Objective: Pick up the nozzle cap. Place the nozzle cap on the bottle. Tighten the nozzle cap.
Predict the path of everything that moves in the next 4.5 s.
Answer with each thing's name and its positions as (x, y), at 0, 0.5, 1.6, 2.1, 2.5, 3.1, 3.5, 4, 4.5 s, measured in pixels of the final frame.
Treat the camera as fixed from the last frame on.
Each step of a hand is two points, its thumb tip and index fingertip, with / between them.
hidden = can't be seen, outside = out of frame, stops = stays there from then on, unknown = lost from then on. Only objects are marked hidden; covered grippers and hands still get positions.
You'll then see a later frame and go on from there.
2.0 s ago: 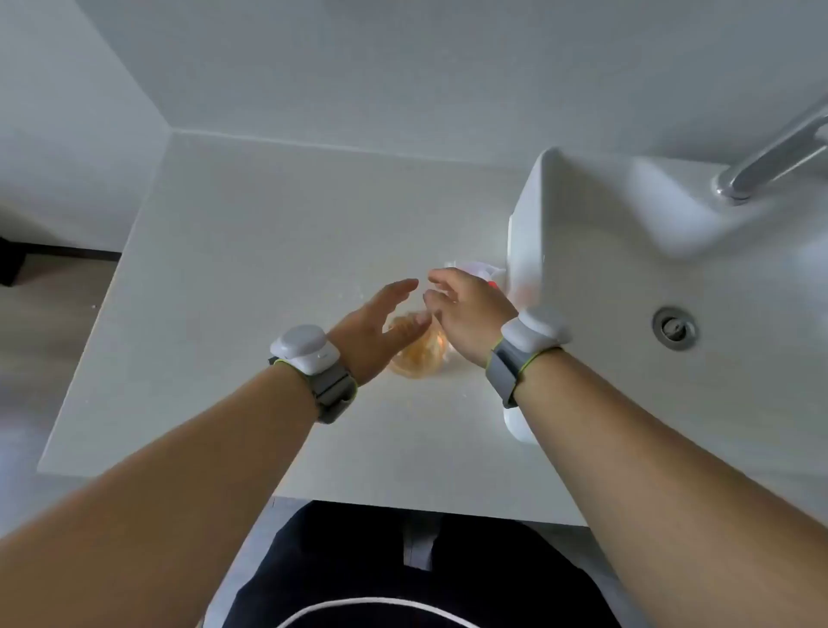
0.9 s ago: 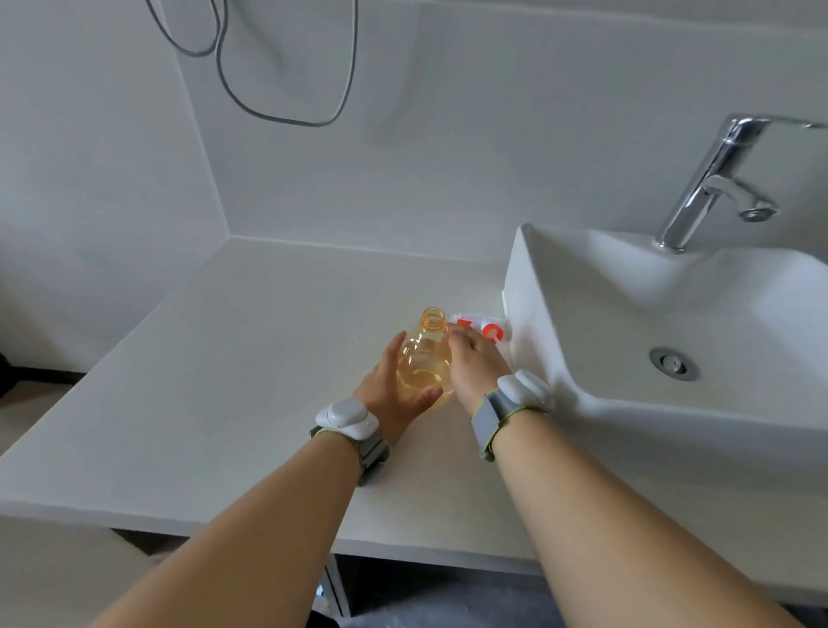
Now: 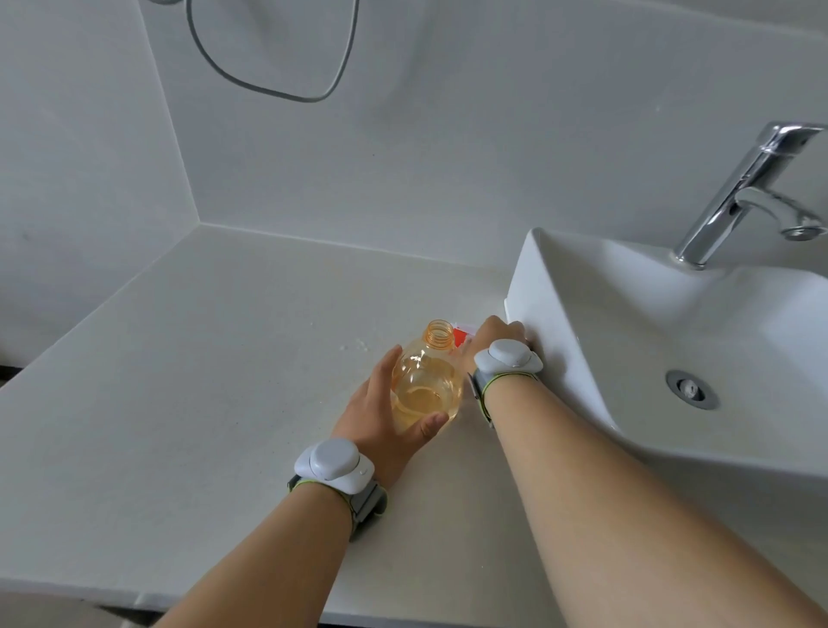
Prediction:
white and orange spray nozzle cap: (461, 337) (460, 327) (462, 163) (462, 207) (452, 288) (446, 324) (437, 324) (433, 297) (432, 297)
right hand: (471, 341)/(485, 337) (482, 312)/(486, 322) (465, 168)/(474, 152) (463, 203)/(476, 191) (452, 265)/(457, 263) (433, 329)/(443, 304) (434, 344)/(457, 321) (455, 347)/(462, 312) (456, 354)/(470, 323)

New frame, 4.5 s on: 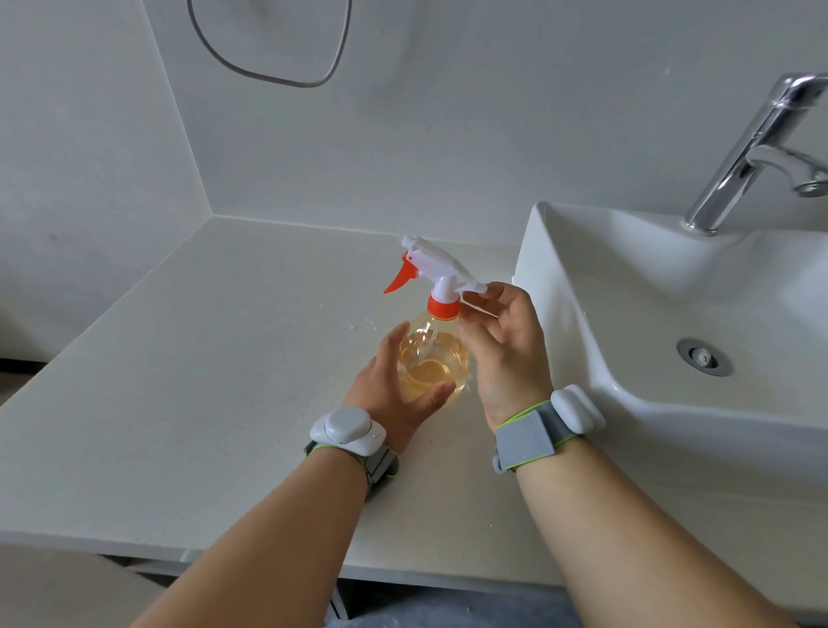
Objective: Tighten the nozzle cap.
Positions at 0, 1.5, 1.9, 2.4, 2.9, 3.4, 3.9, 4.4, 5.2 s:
white and orange spray nozzle cap: (437, 273) (443, 271) (442, 274) (440, 274) (435, 273) (436, 267) (438, 264) (445, 269) (449, 303)
left hand: (456, 383)/(408, 321) (460, 388)/(411, 324) (458, 390)/(406, 322) (460, 393)/(411, 334) (456, 390)/(411, 333) (455, 392)/(415, 337) (457, 392)/(413, 340) stops
right hand: (460, 323)/(472, 292) (417, 295)/(442, 287) (434, 301)/(432, 293) (437, 296)/(445, 287) (467, 272)/(458, 280) (443, 271)/(468, 303) (435, 266)/(478, 301) (427, 274)/(453, 263) (418, 267)/(477, 270)

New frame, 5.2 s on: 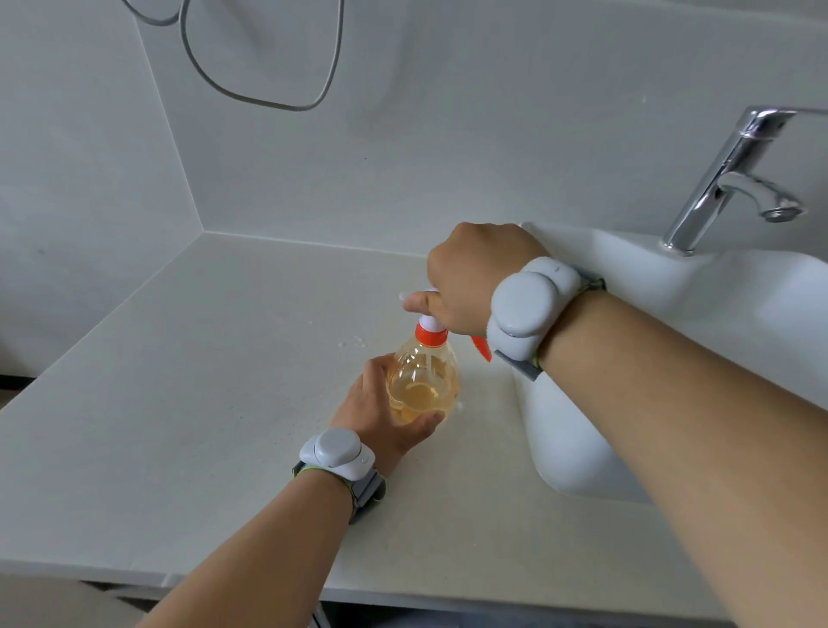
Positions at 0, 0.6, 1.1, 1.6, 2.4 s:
white and orange spray nozzle cap: (432, 324) (440, 321) (432, 334) (438, 318) (455, 296)
clear amber plastic bottle: (423, 383) (422, 381) (420, 383) (421, 377) (445, 351)
left hand: (444, 412)/(399, 361) (445, 413)/(400, 362) (444, 414)/(399, 363) (440, 408)/(396, 344) (451, 376)/(411, 328)
right hand: (403, 289)/(459, 292) (420, 285)/(485, 316) (428, 304)/(435, 341) (433, 374)/(447, 340) (460, 371)/(472, 349)

